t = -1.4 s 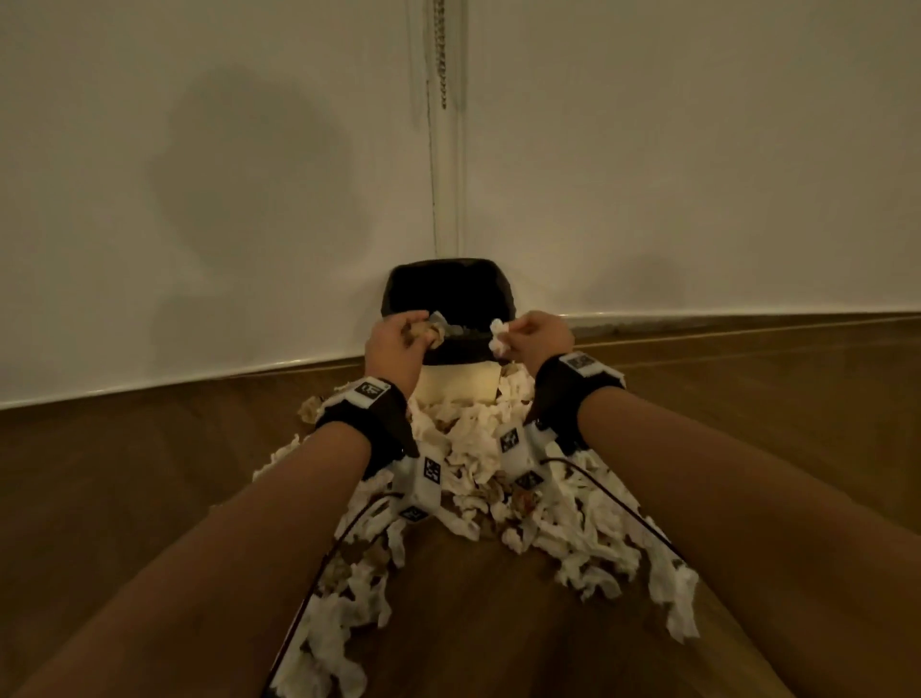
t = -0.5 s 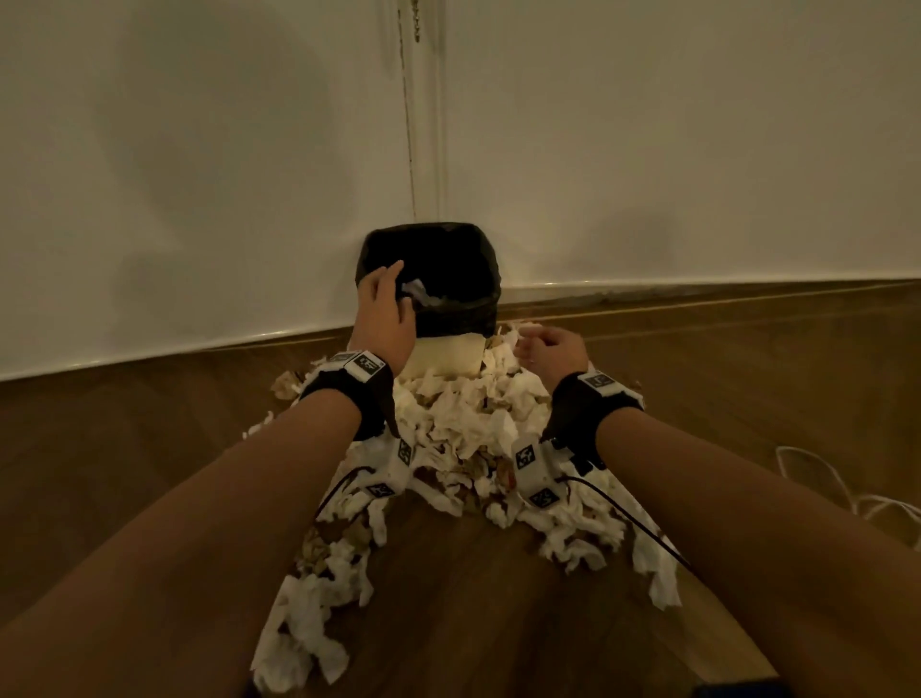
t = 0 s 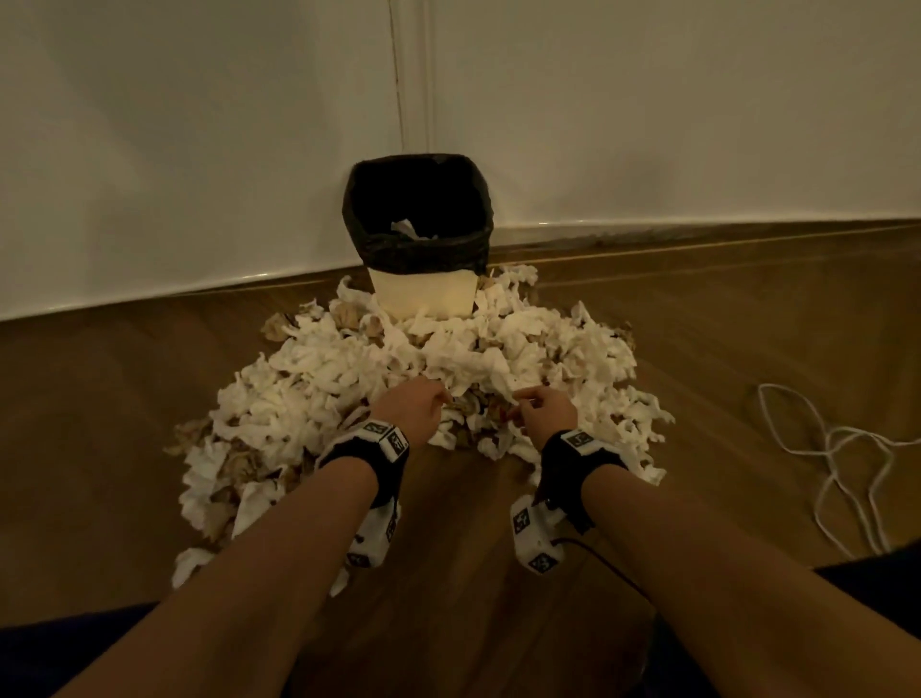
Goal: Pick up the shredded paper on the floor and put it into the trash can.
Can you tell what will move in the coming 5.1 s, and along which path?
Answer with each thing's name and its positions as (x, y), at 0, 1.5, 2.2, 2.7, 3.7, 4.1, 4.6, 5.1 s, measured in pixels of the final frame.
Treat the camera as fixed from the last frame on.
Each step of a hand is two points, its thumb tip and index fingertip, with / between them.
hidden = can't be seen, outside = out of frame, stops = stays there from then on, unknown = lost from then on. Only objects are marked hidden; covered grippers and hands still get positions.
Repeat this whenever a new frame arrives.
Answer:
white paper strip: hidden (388, 436) (391, 442) (425, 435) (416, 363) (408, 221) hidden hidden
small bunch of paper scraps: hidden (473, 425) (498, 439) (479, 424) (471, 268) (467, 190) hidden hidden
left hand: (438, 395)/(449, 393) (444, 492)/(427, 448) (435, 465)/(439, 448) (420, 443)/(421, 433) (400, 365)/(421, 355) (392, 216)/(402, 214) (399, 229)/(395, 189) (428, 374)/(437, 370)
right hand: (525, 398)/(512, 396) (470, 470)/(451, 445) (479, 470)/(475, 460) (485, 458)/(480, 440) (523, 391)/(506, 354) (458, 196)/(460, 171) (471, 214)/(473, 186) (504, 366)/(492, 360)

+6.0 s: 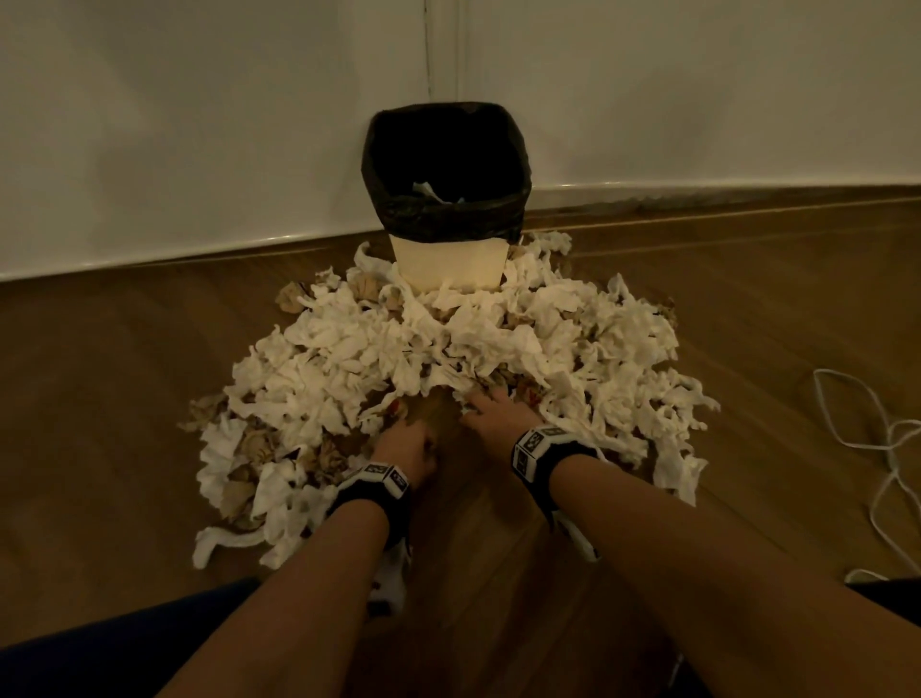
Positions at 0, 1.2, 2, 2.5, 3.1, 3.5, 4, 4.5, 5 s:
crumpled white paper piece: hidden (430, 417) (418, 282) (434, 130) hidden hidden hidden hidden hidden
small white paper scrap: (472, 406) (495, 416) (508, 249) (517, 121) hidden hidden hidden hidden hidden
left hand: (432, 455)/(426, 442) (423, 407)/(429, 399) (410, 288)/(427, 261) (414, 140)/(417, 121) (461, 287)/(470, 275) (488, 431)/(501, 412) (461, 446)/(466, 429) (463, 439)/(463, 433) (450, 435)/(453, 430)
right hand: (486, 436)/(465, 419) (492, 413)/(487, 413) (549, 341)/(524, 335) (488, 111)/(500, 118) (517, 276)/(510, 291) (537, 387)/(529, 393) (516, 403)/(512, 387) (489, 426)/(486, 395) (483, 437)/(475, 426)

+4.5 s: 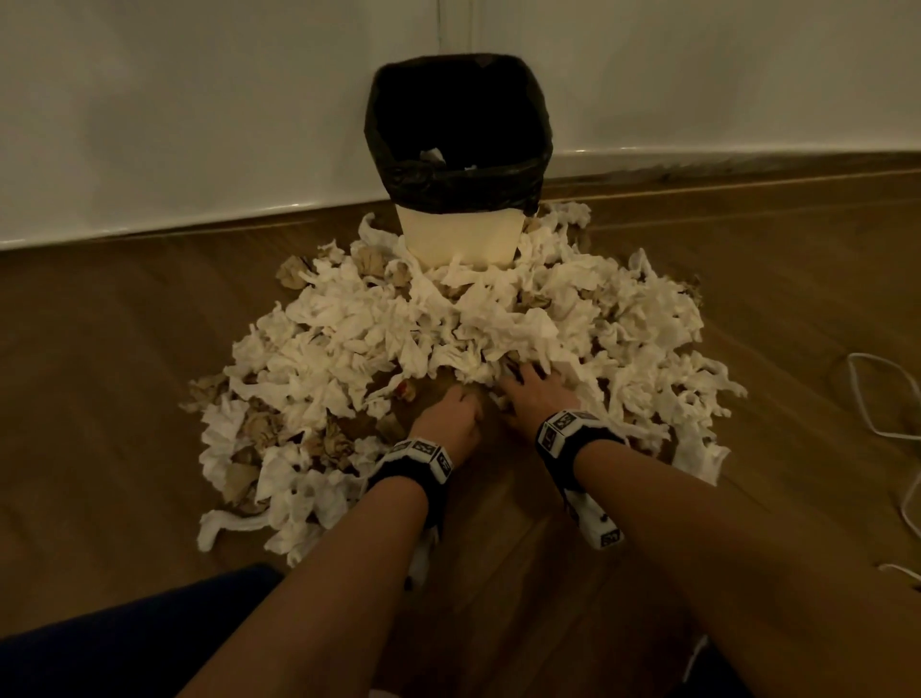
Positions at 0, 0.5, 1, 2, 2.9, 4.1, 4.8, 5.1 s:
small brown paper scrap: hidden hidden hidden (437, 274) (405, 78) hidden hidden hidden
bunch of white and brown paper shreds: (515, 376) (515, 390) (527, 359) (631, 181) outside hidden hidden hidden
twisted white paper strip: hidden hidden hidden hidden hidden hidden (625, 446) (579, 461)
left hand: (472, 423)/(472, 417) (459, 420)/(461, 415) (458, 394)/(464, 394) (452, 273)/(455, 265) (421, 94)/(413, 56) (463, 295)/(473, 272) (588, 487)/(614, 455) (548, 464)/(553, 448)
right hand: (500, 410)/(496, 377) (493, 421)/(485, 409) (523, 363)/(521, 357) (638, 160)/(646, 155) outside (624, 244)/(606, 238) (705, 453)/(712, 435) (690, 465)/(687, 447)

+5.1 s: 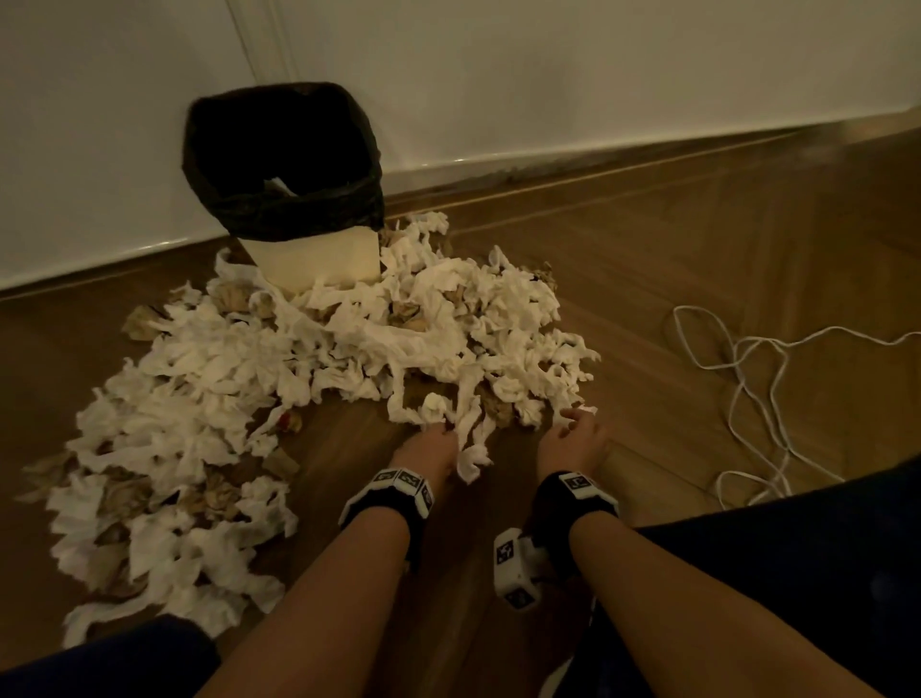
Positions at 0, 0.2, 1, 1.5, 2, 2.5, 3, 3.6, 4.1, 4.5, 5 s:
twisted white paper strip: (472, 449) (431, 414) (392, 451) (373, 457) (367, 444) (348, 432) (303, 312) (264, 159) (310, 180) stops
small white paper shred: hidden hidden (482, 441) (473, 447) (468, 436) (450, 431) (420, 293) (346, 126) hidden hidden hidden
crumpled brown paper: (498, 410) (498, 410) hidden hidden (465, 476) (427, 499) stops
left hand: (444, 459)/(448, 443) (428, 433)/(438, 424) (361, 431)/(370, 425) (371, 416)/(376, 412) (353, 422)/(341, 445) (334, 435)/(346, 426) (284, 324)/(294, 298) (241, 160)/(253, 154) (254, 177)/(214, 116) (345, 281)/(365, 261) (412, 436)/(421, 406)
right hand: (563, 428)/(560, 413) (540, 429)/(534, 418) (484, 438)/(479, 429) (480, 452)/(480, 460) (456, 440)/(452, 430) (443, 401)/(432, 432) (404, 287)/(410, 282) (337, 142)/(336, 119) (384, 169)/(387, 124) (474, 313)/(460, 298) (457, 406)/(459, 375)

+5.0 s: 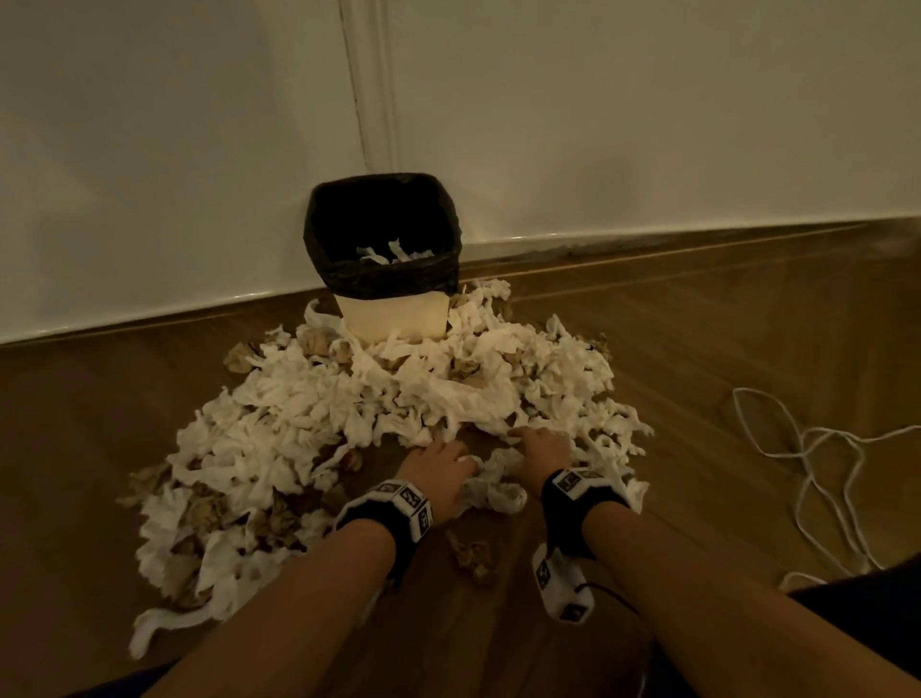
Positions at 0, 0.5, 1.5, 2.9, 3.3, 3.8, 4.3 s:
crumpled white paper shreds: (472, 482) (449, 467) (445, 472) (359, 188) (377, 241) stops
white paper clump: (505, 462) (491, 487) (526, 455) (431, 146) (407, 242) hidden hidden
left hand: (464, 488)/(474, 460) (450, 505)/(448, 495) (435, 460)/(438, 455) (347, 177)/(340, 162) (355, 235)/(344, 213) (401, 278)/(429, 260) (470, 450)/(481, 434)
right hand: (508, 465)/(512, 434) (498, 506)/(483, 464) (517, 468)/(513, 461) (447, 150)/(439, 137) (414, 223)/(433, 205) (487, 275)/(483, 275) (489, 445)/(498, 438)

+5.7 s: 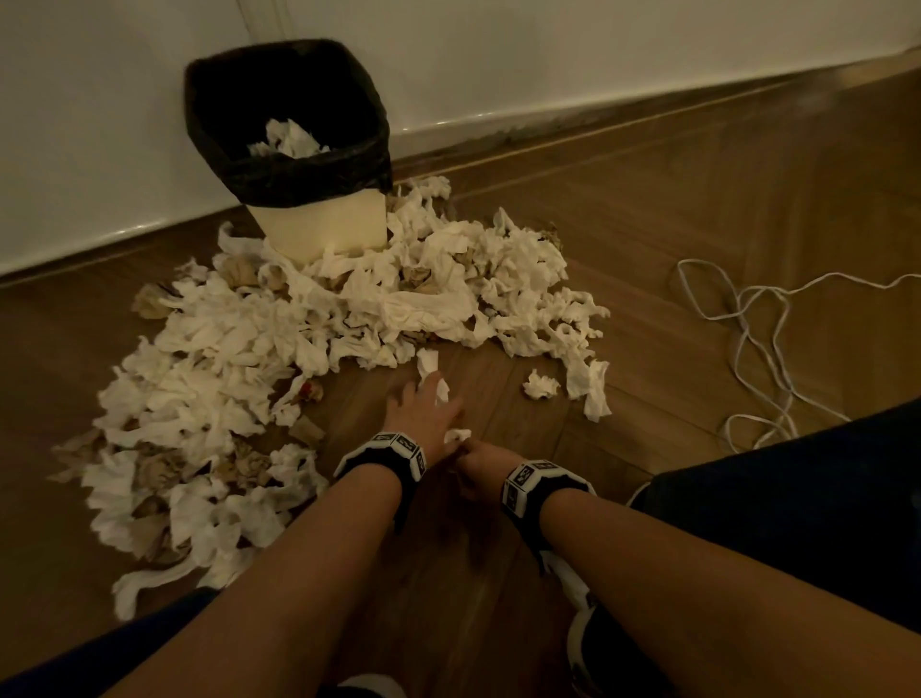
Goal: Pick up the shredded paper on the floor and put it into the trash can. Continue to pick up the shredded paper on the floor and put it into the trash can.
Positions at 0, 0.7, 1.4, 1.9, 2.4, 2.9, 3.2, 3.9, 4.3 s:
crumpled brown paper: (458, 463) (427, 313) (378, 71) (358, 100) (333, 136) stops
small white paper ball: (456, 438) (427, 377) (280, 132) (269, 117) (290, 140) stops
wide white paper strip: (591, 389) (591, 389) (591, 389) (591, 389) (591, 389) (591, 389) (591, 389) (591, 389) (585, 368)
left hand: (456, 438)/(456, 406) (418, 380)/(428, 363) (246, 118)/(264, 147) (241, 91)/(250, 90) (259, 130)/(246, 95) (390, 218)/(398, 192) (474, 292)/(480, 278) (563, 388)/(559, 380) (539, 386)/(536, 376)
right hand: (461, 478)/(453, 461) (478, 425)/(461, 410) (381, 90)/(371, 68) (350, 74)/(355, 95) (389, 118)/(392, 92) (527, 227)/(507, 223) (588, 270)/(567, 268) (609, 372)/(615, 365) (567, 364)/(601, 353)

